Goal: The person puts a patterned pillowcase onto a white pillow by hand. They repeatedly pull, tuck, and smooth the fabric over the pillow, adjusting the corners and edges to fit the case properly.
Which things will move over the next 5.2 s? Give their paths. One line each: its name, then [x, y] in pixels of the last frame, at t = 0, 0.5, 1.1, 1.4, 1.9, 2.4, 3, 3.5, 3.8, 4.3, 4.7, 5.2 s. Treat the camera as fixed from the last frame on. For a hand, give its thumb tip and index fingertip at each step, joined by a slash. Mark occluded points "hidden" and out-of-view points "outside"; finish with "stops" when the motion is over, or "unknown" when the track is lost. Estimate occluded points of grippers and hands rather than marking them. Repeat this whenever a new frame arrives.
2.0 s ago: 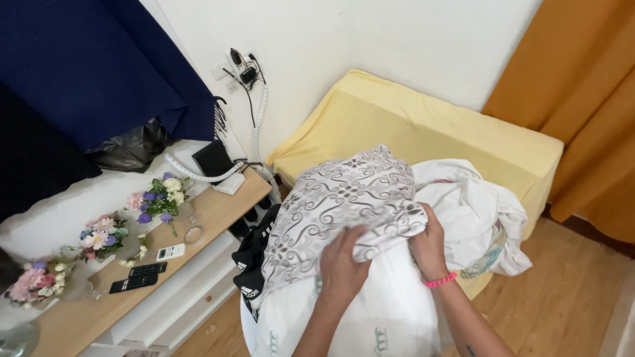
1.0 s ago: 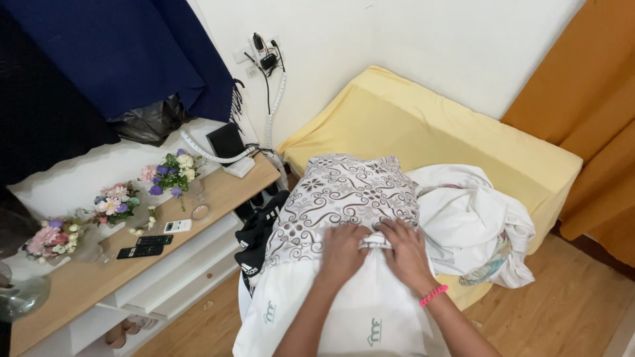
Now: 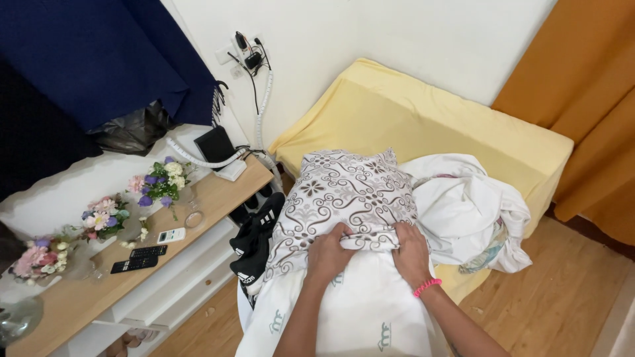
patterned pillowcase: [343, 200] [355, 203] [363, 194] [373, 189] [381, 192] [368, 196] [364, 196] [359, 195] [353, 193] [356, 193] [359, 197] [344, 190]
white pillow: [349, 296] [353, 292] [350, 285] [366, 293] [363, 293] [357, 294] [348, 303] [349, 297] [353, 293] [356, 292] [350, 296] [361, 280]
left hand: [360, 248]/[348, 234] [339, 246]/[342, 230] [314, 231]/[315, 221] [362, 248]/[363, 238] [353, 241]/[332, 199] [344, 245]/[337, 230] [328, 237]/[308, 214] [326, 244]/[313, 239] [339, 250]/[334, 246] [344, 249]/[321, 222] [335, 241]/[319, 217] [331, 242]/[328, 232]
right hand: [398, 245]/[394, 225] [402, 258]/[397, 239] [371, 246]/[379, 211] [354, 230]/[353, 195] [364, 244]/[362, 226] [370, 253]/[366, 226] [343, 268]/[340, 257] [349, 269]/[348, 249] [349, 244]/[345, 207] [349, 236]/[346, 224] [347, 268]/[345, 247] [387, 219]/[380, 200]

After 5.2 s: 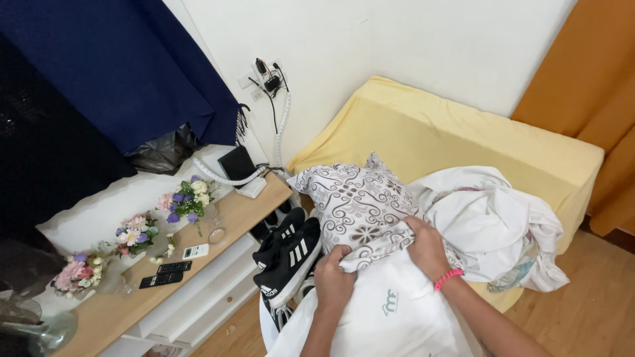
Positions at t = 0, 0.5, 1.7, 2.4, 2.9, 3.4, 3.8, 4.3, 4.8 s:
patterned pillowcase: [362, 210] [386, 202] [382, 180] [363, 183] [362, 173] [375, 187] [373, 190] [391, 204] [388, 208]
left hand: [351, 262]/[347, 252] [360, 251]/[356, 220] [411, 252]/[371, 198] [390, 238]/[386, 227] [394, 224]/[367, 182] [385, 221]/[382, 216] [392, 245]/[382, 217] [381, 238]/[359, 208] [381, 257]/[376, 251]
right hand: [407, 239]/[399, 220] [378, 262]/[370, 247] [400, 239]/[397, 221] [419, 232]/[412, 195] [410, 230]/[403, 207] [415, 253]/[412, 209] [422, 242]/[415, 217] [408, 259]/[401, 244] [405, 260]/[395, 226]

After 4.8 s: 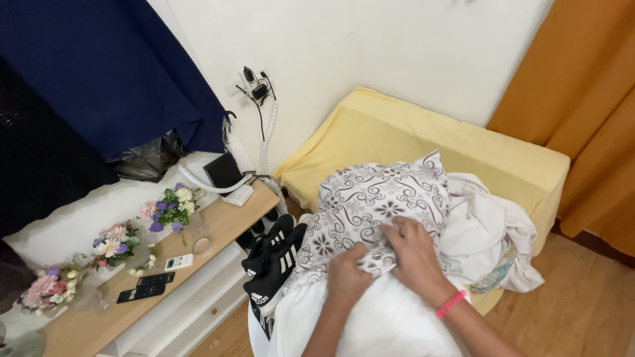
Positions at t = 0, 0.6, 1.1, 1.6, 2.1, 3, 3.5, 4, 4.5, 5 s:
patterned pillowcase: [377, 211] [388, 218] [366, 208] [398, 204] [379, 209] [377, 199] [357, 192] [349, 192] [369, 193] [355, 205]
white pillow: [375, 309] [376, 306] [387, 313] [374, 314] [373, 309] [362, 299] [377, 301] [378, 303] [367, 300] [374, 311]
left hand: [371, 259]/[366, 253] [308, 252]/[306, 241] [389, 264]/[383, 257] [359, 252]/[330, 215] [352, 254]/[348, 244] [344, 233]/[345, 212] [370, 241]/[377, 233] [376, 256]/[375, 237] [349, 239]/[351, 225] [367, 265]/[357, 241]
right hand: [395, 261]/[384, 228] [385, 264]/[384, 251] [387, 236]/[382, 207] [373, 273]/[360, 252] [382, 261]/[376, 243] [382, 241]/[367, 221] [373, 233]/[373, 195] [374, 229]/[382, 225] [372, 239]/[370, 213] [364, 247]/[360, 226]

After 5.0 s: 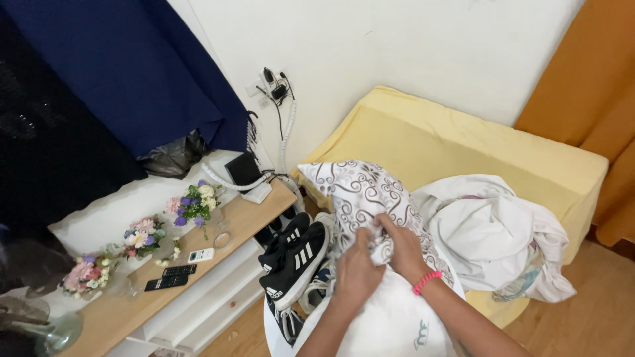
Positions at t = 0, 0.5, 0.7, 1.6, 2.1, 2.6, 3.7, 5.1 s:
patterned pillowcase: [371, 203] [365, 211] [360, 207] [367, 213] [367, 210] [361, 219] [364, 223] [375, 230]
white pillow: [387, 309] [380, 306] [381, 301] [381, 306] [383, 295] [380, 310] [370, 319] [384, 327]
left hand: [382, 263]/[372, 239] [352, 262]/[352, 248] [356, 262]/[350, 239] [346, 262]/[349, 255] [356, 257]/[354, 237] [379, 255]/[379, 254] [343, 271]/[348, 262] [340, 303]/[334, 304]
right hand: [379, 246]/[376, 224] [397, 254]/[381, 232] [409, 250]/[396, 230] [398, 263]/[392, 243] [417, 234]/[411, 219] [409, 267]/[400, 248] [388, 278]/[376, 258] [399, 282]/[379, 262]

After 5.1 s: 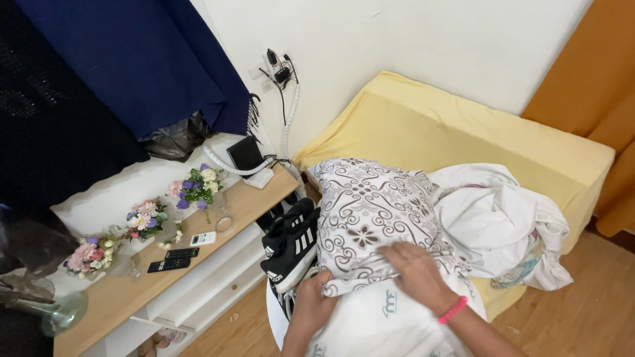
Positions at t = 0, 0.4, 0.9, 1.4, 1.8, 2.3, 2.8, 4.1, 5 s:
patterned pillowcase: [377, 220] [376, 223] [351, 206] [355, 226] [354, 226] [362, 221] [358, 214] [369, 224] [372, 240]
white pillow: [385, 315] [390, 313] [381, 294] [379, 317] [389, 316] [404, 304] [387, 298] [374, 316] [368, 331]
left hand: [341, 292]/[335, 293] [345, 291]/[326, 278] [315, 270]/[309, 263] [382, 290]/[364, 253] [396, 275]/[396, 254] [412, 278]/[406, 258] [420, 261]/[388, 224] [333, 284]/[325, 268] [307, 295]/[306, 284]
right hand: [401, 271]/[381, 251] [458, 275]/[452, 254] [390, 223]/[395, 205] [410, 280]/[410, 261] [439, 271]/[430, 250] [440, 251]/[437, 239] [418, 235]/[410, 219] [429, 292]/[416, 274] [375, 311]/[371, 275]

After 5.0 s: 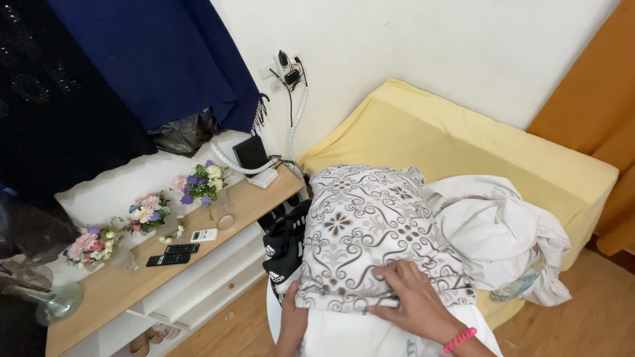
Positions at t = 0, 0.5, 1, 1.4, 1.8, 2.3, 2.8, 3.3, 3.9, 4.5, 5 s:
patterned pillowcase: [375, 238] [411, 212] [414, 213] [414, 214] [411, 220] [404, 225] [396, 230] [381, 229] [380, 224] [375, 197] [359, 211]
white pillow: [367, 327] [389, 310] [378, 300] [380, 305] [378, 312] [386, 314] [361, 319] [378, 318] [364, 313] [372, 272] [358, 291]
left hand: [308, 290]/[307, 279] [379, 252]/[378, 249] [345, 265]/[337, 265] [369, 262]/[361, 248] [367, 270]/[359, 269] [351, 292]/[349, 267] [323, 249]/[325, 252] [303, 290]/[296, 282] [400, 290]/[397, 262] [400, 222]/[400, 213] [384, 259]/[385, 246]
right hand: [377, 307]/[373, 272] [390, 293]/[395, 240] [412, 271]/[406, 260] [380, 251]/[375, 236] [379, 287]/[370, 266] [412, 299]/[402, 276] [374, 312]/[367, 298] [444, 293]/[444, 271] [422, 297]/[415, 278] [434, 237]/[439, 218] [429, 252]/[428, 235]

